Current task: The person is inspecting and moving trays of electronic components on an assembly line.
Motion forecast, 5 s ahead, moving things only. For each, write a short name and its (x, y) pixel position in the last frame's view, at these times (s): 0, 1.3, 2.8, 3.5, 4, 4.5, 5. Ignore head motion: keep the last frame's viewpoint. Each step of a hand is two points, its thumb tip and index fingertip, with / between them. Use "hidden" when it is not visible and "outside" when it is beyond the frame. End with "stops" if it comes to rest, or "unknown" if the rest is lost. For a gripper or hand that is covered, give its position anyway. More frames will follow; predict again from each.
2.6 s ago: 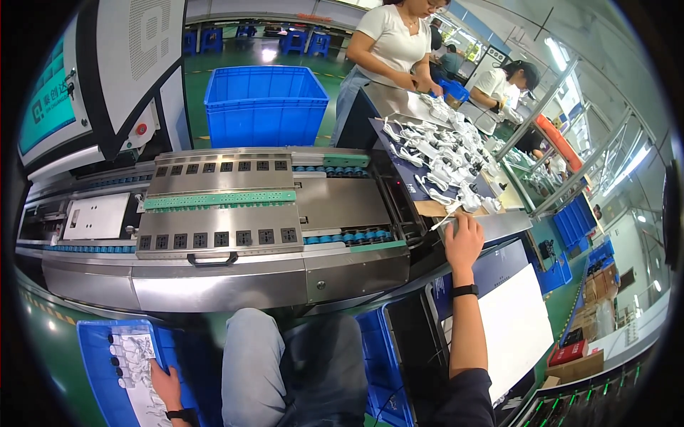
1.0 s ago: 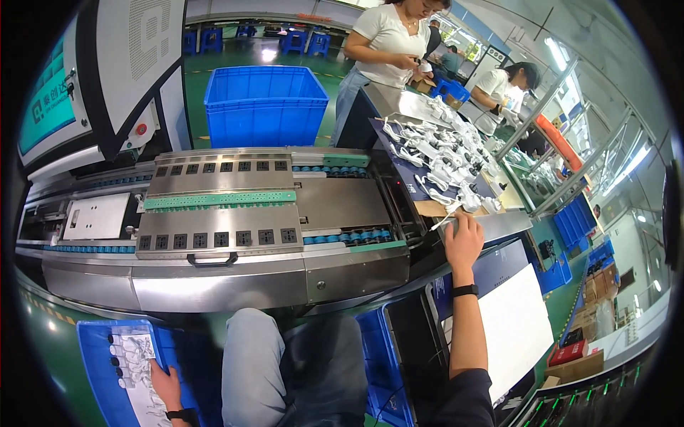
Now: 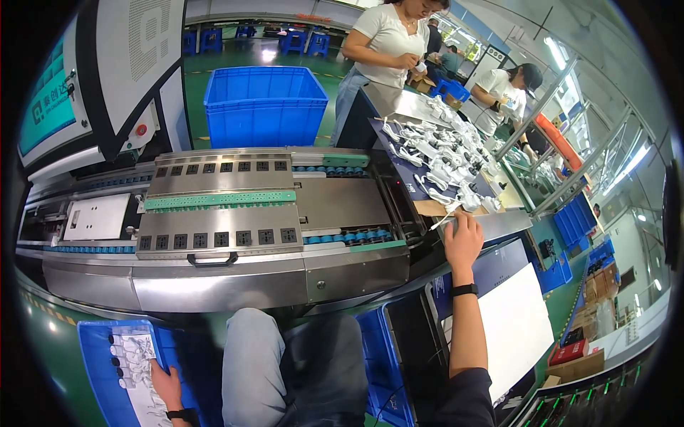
white chargers with bundled cables: (466, 202) (466, 202) (466, 200) (461, 195) (477, 192) (476, 202) (332, 390)
right hand: (452, 225)/(459, 214) (452, 225)/(458, 215) (454, 214)/(461, 202) (448, 203)/(450, 191) (465, 184)/(469, 184) (472, 192)/(468, 198) (342, 389)/(322, 377)

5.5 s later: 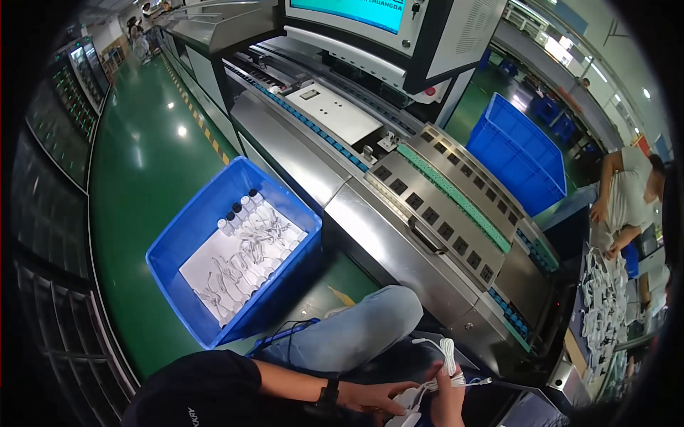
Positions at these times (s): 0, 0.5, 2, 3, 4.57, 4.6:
white chargers with bundled cables: (419, 395) (411, 355) (416, 352) (285, 258) (219, 244) (217, 244)
left hand: (405, 411)/(423, 391) (411, 368)/(417, 344) (410, 347)/(426, 342) (274, 276)/(290, 249) (225, 255)/(227, 245) (226, 257)/(227, 246)
right hand: (437, 371)/(433, 364) (411, 379)/(431, 353) (401, 381)/(423, 354) (401, 389)/(402, 375) (363, 402)/(365, 393) (362, 402)/(365, 393)

